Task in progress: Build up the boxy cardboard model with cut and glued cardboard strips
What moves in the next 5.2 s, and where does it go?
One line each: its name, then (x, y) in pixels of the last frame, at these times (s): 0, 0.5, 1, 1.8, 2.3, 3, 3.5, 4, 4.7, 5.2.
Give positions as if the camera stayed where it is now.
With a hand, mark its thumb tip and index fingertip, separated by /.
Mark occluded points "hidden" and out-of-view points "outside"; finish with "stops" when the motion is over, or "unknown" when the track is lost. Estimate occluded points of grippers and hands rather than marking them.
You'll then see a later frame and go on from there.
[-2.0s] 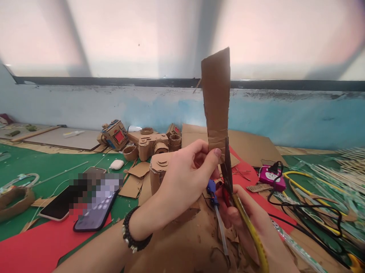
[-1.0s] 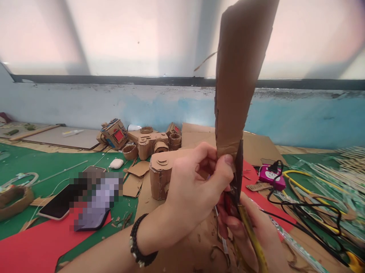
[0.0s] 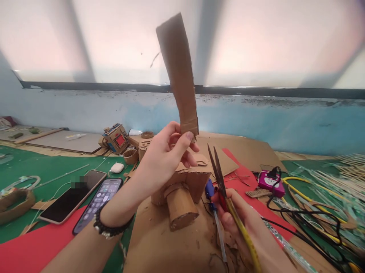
long cardboard strip: (182, 82) (229, 125) (262, 147) (279, 150) (278, 151) (206, 97) (226, 136) (241, 156) (216, 136) (187, 145)
large scissors with red and yellow handles: (225, 197) (221, 198) (224, 201) (229, 201) (228, 201) (224, 202) (286, 197) (291, 200) (320, 223) (291, 187)
left hand: (195, 131)/(189, 141) (197, 144)/(195, 142) (209, 153)/(205, 156) (212, 155)/(201, 160) (214, 156)/(200, 159) (199, 135)/(192, 139) (231, 176)/(220, 176) (248, 191)/(236, 202) (235, 170)/(213, 183) (234, 162)/(231, 167)
right hand: (215, 209)/(211, 202) (216, 211)/(209, 208) (221, 213)/(207, 212) (216, 213)/(211, 215) (217, 208)/(214, 217) (216, 214)/(210, 201) (239, 192)/(239, 202) (238, 192)/(237, 200) (248, 194)/(253, 203) (246, 177)/(243, 179)

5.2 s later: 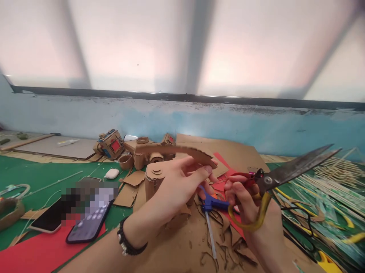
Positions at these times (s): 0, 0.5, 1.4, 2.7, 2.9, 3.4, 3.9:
long cardboard strip: (180, 150) (198, 152) (155, 113) (180, 121) (177, 122) (172, 122) (166, 121)
large scissors with red and yellow handles: (266, 184) (239, 178) hidden (201, 199) stops
left hand: (218, 165)/(217, 169) (219, 182)/(216, 191) (175, 127)/(165, 133) (183, 140)/(177, 146) (181, 139)/(173, 151) (177, 142)/(173, 150) (174, 143)/(171, 151)
right hand: (230, 178)/(230, 179) (209, 173)/(210, 180) unknown

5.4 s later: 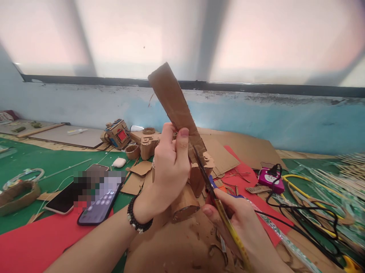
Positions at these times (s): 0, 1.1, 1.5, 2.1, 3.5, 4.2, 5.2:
long cardboard strip: (177, 110) (175, 145) (178, 151) (183, 160) (184, 161) (184, 161) (156, 138)
large scissors with red and yellow handles: (212, 193) (224, 187) (231, 188) (228, 187) (230, 187) (230, 187) (230, 182)
left hand: (186, 128)/(180, 142) (205, 131)/(190, 139) unknown
right hand: (194, 208)/(220, 219) (220, 200)/(206, 199) (224, 195)/(209, 198) (217, 195)/(206, 200) (214, 194)/(215, 209) (214, 191)/(218, 210) (212, 180)/(215, 186)

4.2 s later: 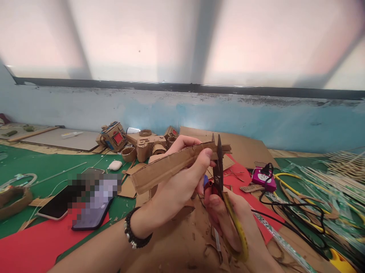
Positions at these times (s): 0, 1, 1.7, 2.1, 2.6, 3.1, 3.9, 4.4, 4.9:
long cardboard strip: (178, 162) (150, 140) (174, 159) (205, 203) (220, 189) (223, 197) (213, 204) (206, 237) (167, 193)
large scissors with red and yellow handles: (221, 187) (223, 182) (225, 186) (241, 204) stops
left hand: (211, 146)/(198, 148) (182, 121)/(176, 123) (206, 140)/(203, 138) (241, 180)/(234, 167) (243, 189)/(236, 186) (229, 183)/(224, 191) (234, 184)/(225, 192) (284, 202)/(243, 202) (209, 140)/(200, 153)
right hand: (206, 191)/(211, 209) (206, 180)/(210, 186) (227, 181)/(231, 186) (239, 176)/(230, 177) (230, 187)/(228, 193) (227, 189)/(227, 188) (228, 193)/(225, 191) (239, 207)/(236, 208) (253, 203)/(262, 202)

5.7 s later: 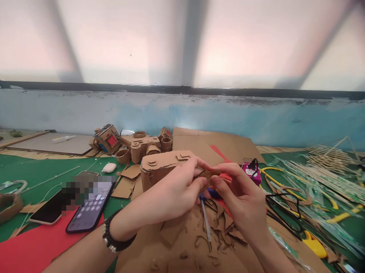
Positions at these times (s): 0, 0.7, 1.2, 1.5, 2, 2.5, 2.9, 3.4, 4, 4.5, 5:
long cardboard strip: (191, 199) (204, 173) (206, 173) (208, 173) (215, 173) (210, 172) (201, 209) (211, 192) (222, 208) (217, 212) (217, 197)
left hand: (210, 176)/(213, 176) (212, 174)/(215, 175) (210, 173)/(218, 178) (212, 173)/(215, 177) (219, 180)/(228, 181) (215, 171)/(220, 174) (217, 175)/(220, 176) (215, 172)/(220, 173) (215, 175)/(225, 180) (214, 178)/(221, 190) (210, 175)/(220, 183)
right hand: (212, 174)/(210, 169) (218, 176)/(212, 172) (216, 182)/(222, 174) (220, 180)/(218, 174) (227, 175)/(237, 166) (221, 179)/(224, 171) (224, 178)/(222, 175) (222, 179)/(224, 174) (227, 180)/(230, 173) (223, 183)/(223, 182) (220, 178)/(219, 180)

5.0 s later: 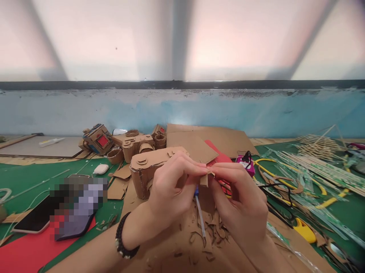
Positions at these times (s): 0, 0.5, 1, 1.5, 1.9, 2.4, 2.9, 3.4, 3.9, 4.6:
long cardboard strip: (206, 194) (209, 201) (211, 194) (207, 207) (208, 192) (208, 185) (203, 174) (207, 173) (207, 175) (203, 189)
left hand: (200, 172)/(208, 179) (203, 178)/(216, 184) (200, 169)/(209, 167) (200, 172)/(209, 180) (200, 173)/(209, 177) (197, 162)/(197, 157) (199, 167)/(201, 166) (202, 166)/(205, 166) (200, 168)/(204, 170) (199, 163)/(202, 160)
right hand: (211, 173)/(208, 176) (211, 177)/(211, 174) (212, 173)/(212, 167) (212, 178)/(202, 174) (210, 176)/(209, 174) (205, 169)/(206, 168) (207, 172)/(204, 176) (210, 169)/(209, 168) (211, 172)/(206, 173) (205, 173)/(205, 174)

